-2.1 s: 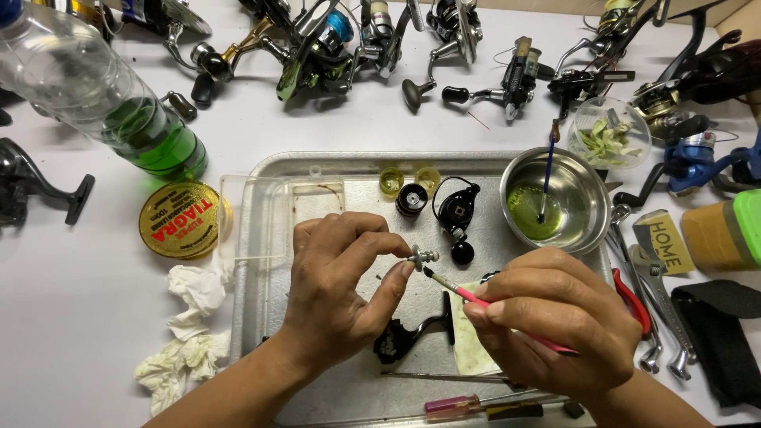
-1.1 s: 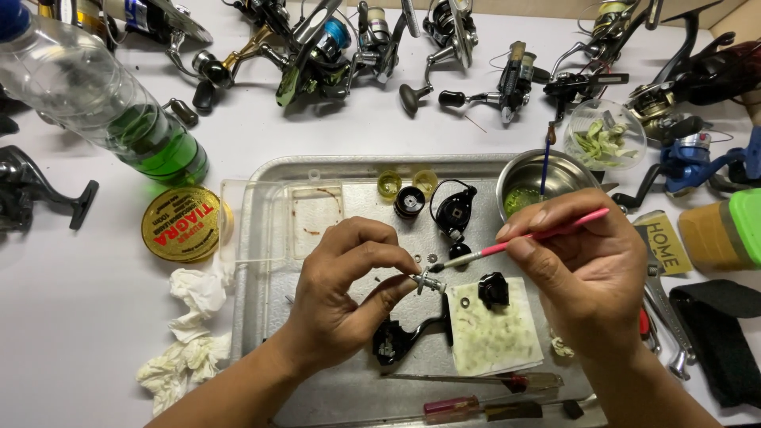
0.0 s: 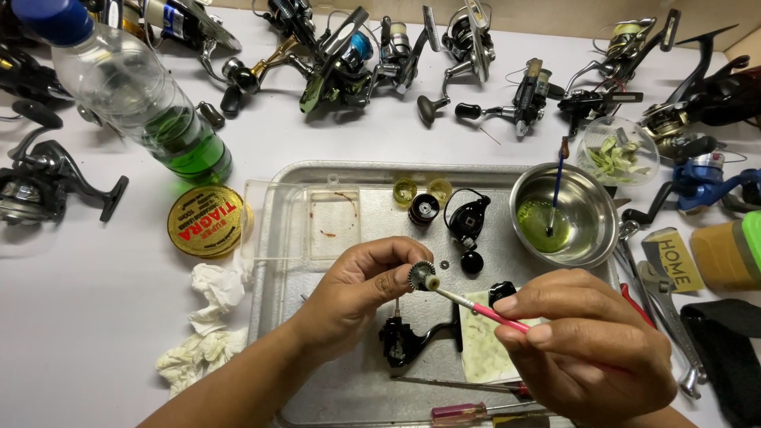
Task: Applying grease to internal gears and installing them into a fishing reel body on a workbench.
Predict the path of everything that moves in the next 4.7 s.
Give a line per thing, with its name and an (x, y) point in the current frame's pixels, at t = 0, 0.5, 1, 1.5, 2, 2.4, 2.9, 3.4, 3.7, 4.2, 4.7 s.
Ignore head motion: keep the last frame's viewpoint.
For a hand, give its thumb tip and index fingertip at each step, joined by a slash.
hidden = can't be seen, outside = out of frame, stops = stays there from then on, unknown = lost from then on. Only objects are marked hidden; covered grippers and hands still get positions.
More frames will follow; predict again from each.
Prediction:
pink-handled brush: (514, 323) (541, 316) (528, 326) (526, 300) (513, 327) (525, 322) (575, 263) (468, 127) (356, 158) (351, 176) (357, 183)
silver drive gear with shaft: (422, 277) (431, 297) (436, 297) (430, 292) (430, 281) (429, 282) (444, 308) (458, 338) (455, 331) (454, 327) (439, 286)
left hand: (413, 274)/(420, 274) (420, 290)/(430, 292) (425, 291)/(433, 295) (417, 288)/(432, 290) (421, 280)/(432, 280) (420, 281)/(428, 281) (437, 301)/(437, 304) (448, 335)/(448, 329) (444, 331)/(444, 326) (442, 324)/(441, 317) (426, 286)/(427, 280)
right hand: (506, 328)/(532, 330) (531, 314)/(569, 319) (521, 336)/(561, 336) (525, 308)/(557, 308) (506, 335)/(536, 341) (514, 323)/(543, 331) (566, 270)/(614, 264) (454, 141)/(435, 83) (360, 174)/(348, 149) (357, 178)/(348, 169) (386, 143)/(372, 134)

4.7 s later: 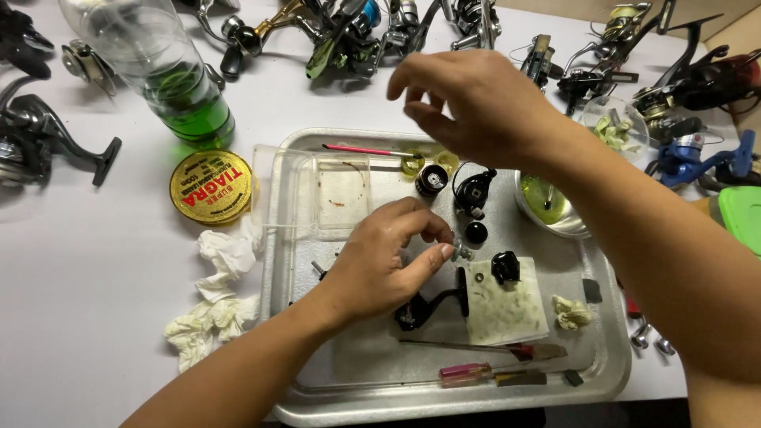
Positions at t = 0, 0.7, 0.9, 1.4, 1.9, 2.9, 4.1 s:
silver drive gear with shaft: (458, 250) (451, 241) (448, 244) (451, 247) (453, 247) (512, 208) (570, 236)
left hand: (446, 249)/(446, 245) (440, 238)/(448, 239) (440, 246)/(446, 245) (441, 247)/(457, 246) (453, 239)/(466, 248) (406, 242)/(429, 245) (424, 340)/(395, 283)
right hand: (407, 109)/(394, 99) (501, 222)/(480, 211) (472, 256)/(455, 229) (450, 278)/(448, 229) (442, 264)/(444, 228) (514, 219)/(512, 212) (583, 248)/(577, 242)

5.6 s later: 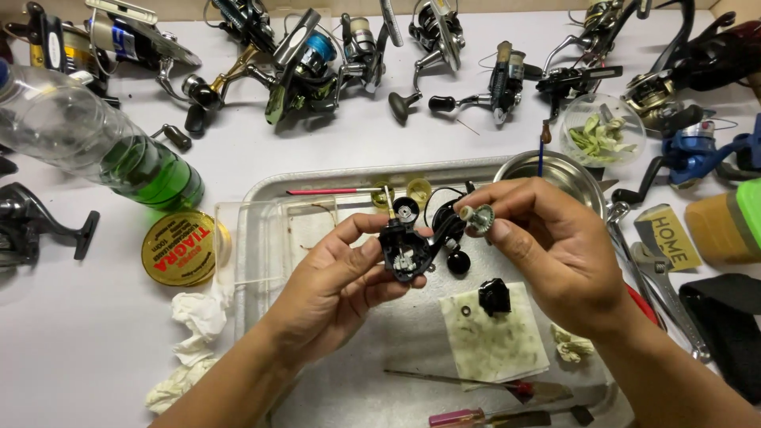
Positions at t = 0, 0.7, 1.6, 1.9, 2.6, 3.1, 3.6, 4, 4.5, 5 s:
silver drive gear with shaft: (479, 220) (485, 280) (446, 301) (442, 307) (445, 308) (448, 318) (446, 302) (435, 296) stops
black fishing reel body: (407, 251) (420, 282) (422, 302) (421, 307) (421, 313) (426, 320) (424, 304) (419, 298) stops
left hand: (381, 244)/(391, 228) (396, 307)/(399, 267) (411, 339)/(391, 292) (410, 345)/(390, 297) (411, 348)/(395, 316) (417, 349)/(402, 327) (413, 337)/(391, 296) (407, 321)/(399, 281) (403, 308)/(405, 276) (396, 305)/(411, 284)
right hand: (496, 226)/(490, 226) (495, 285)/(499, 279) (451, 303)/(465, 308) (448, 309)/(461, 308) (453, 315)/(463, 314) (446, 320)/(469, 328) (450, 308)/(467, 306) (438, 300)/(448, 291) (437, 296)/(440, 287) (442, 299)/(440, 293)

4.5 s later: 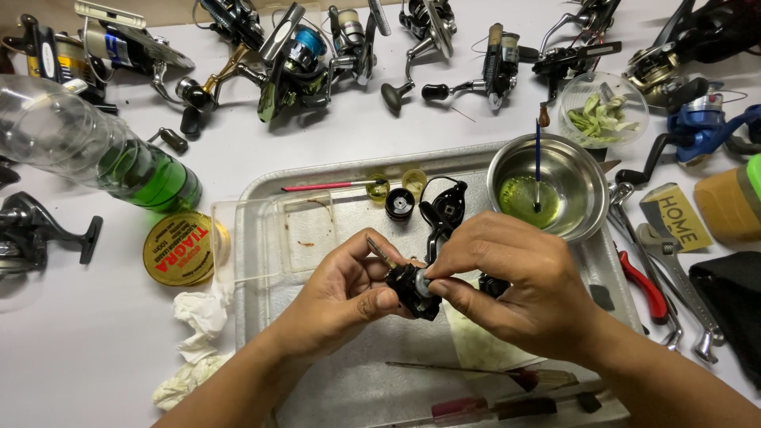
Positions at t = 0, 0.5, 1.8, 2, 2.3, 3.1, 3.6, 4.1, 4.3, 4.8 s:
silver drive gear with shaft: (424, 283) (423, 288) (416, 270) stops
black fishing reel body: (413, 289) (411, 293) (403, 273) (404, 273) (404, 275) (402, 272) (403, 280) (404, 272) stops
left hand: (395, 298)/(398, 267) (389, 296)/(406, 275) (395, 296)/(397, 256) (396, 299)/(394, 263) (396, 297)/(384, 267) (390, 285)/(385, 261) (382, 278)/(403, 266) (380, 259)/(419, 247) (379, 259)/(416, 250) (384, 262)/(400, 271)
right hand: (427, 284)/(431, 276) (432, 287)/(430, 281) (414, 280)/(425, 270) (414, 281)/(426, 274) (415, 279)/(421, 276) (413, 273)/(421, 266) (416, 278)/(418, 272) (422, 274)/(418, 264) (423, 275)/(417, 261) (423, 277)/(422, 269)

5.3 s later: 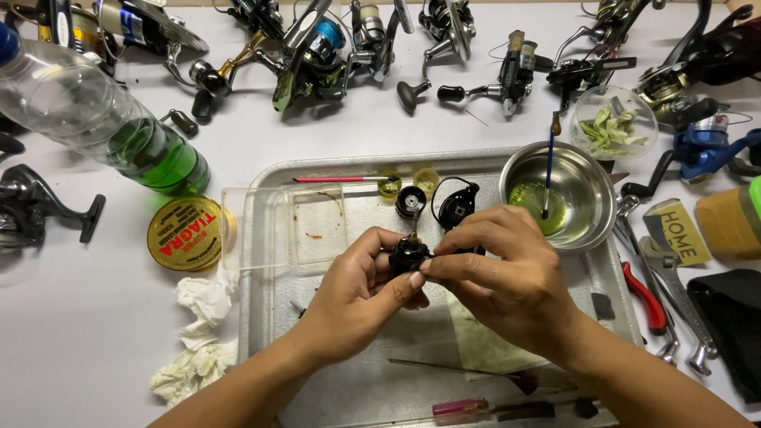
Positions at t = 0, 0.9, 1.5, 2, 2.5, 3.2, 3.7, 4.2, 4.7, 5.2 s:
silver drive gear with shaft: (426, 262) (439, 272) hidden hidden (438, 296) (438, 282) (444, 277) (456, 268) (458, 268) (444, 286)
black fishing reel body: (410, 257) (422, 272) (440, 327) (437, 325) (431, 285) (424, 280) (421, 280) (410, 269) (404, 268) (394, 253)
left hand: (420, 279)/(416, 262) (417, 288)/(428, 245) (418, 322)/(419, 342) (415, 326)/(424, 323) (403, 268)/(443, 257) (413, 285)/(416, 267) (406, 278)/(413, 271) (399, 267)/(400, 257) (399, 278)/(400, 254) (429, 301)/(424, 275)
right hand: (425, 268)/(432, 266) (439, 267)/(448, 253) (494, 321)/(465, 303) (484, 338)/(462, 295) (446, 306)/(453, 292) (439, 289)/(447, 275) (448, 281)/(451, 271) (467, 270)/(469, 263) (471, 268)/(474, 266) (458, 285)/(463, 285)

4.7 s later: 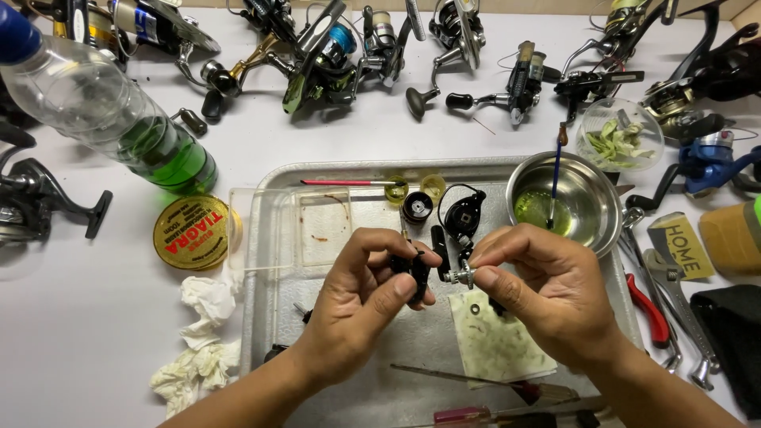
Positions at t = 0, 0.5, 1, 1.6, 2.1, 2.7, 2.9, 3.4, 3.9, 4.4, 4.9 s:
silver drive gear with shaft: (466, 276) (452, 293) (447, 297) (449, 297) (468, 287) (468, 299) (462, 302) stops
black fishing reel body: (413, 273) (404, 259) (401, 258) (401, 257) (422, 281) (436, 293) (437, 297) stops
left hand: (408, 284)/(409, 260) (437, 308)/(433, 282) (434, 306)/(426, 292) (434, 305)/(424, 290) (411, 291)/(402, 245) (417, 300)/(423, 267) (425, 306)/(419, 275) (430, 321)/(416, 285) (429, 325)/(416, 275) (430, 325)/(414, 279) (431, 325)/(421, 281)
right hand: (479, 276)/(481, 274) (465, 293)/(470, 293) (459, 297)/(464, 300) (459, 294)/(462, 300) (479, 292)/(483, 292) (470, 305)/(480, 302) (464, 308)/(478, 308) (457, 314)/(474, 314) (457, 315)/(474, 315) (455, 318)/(474, 315) (457, 323)/(477, 316)

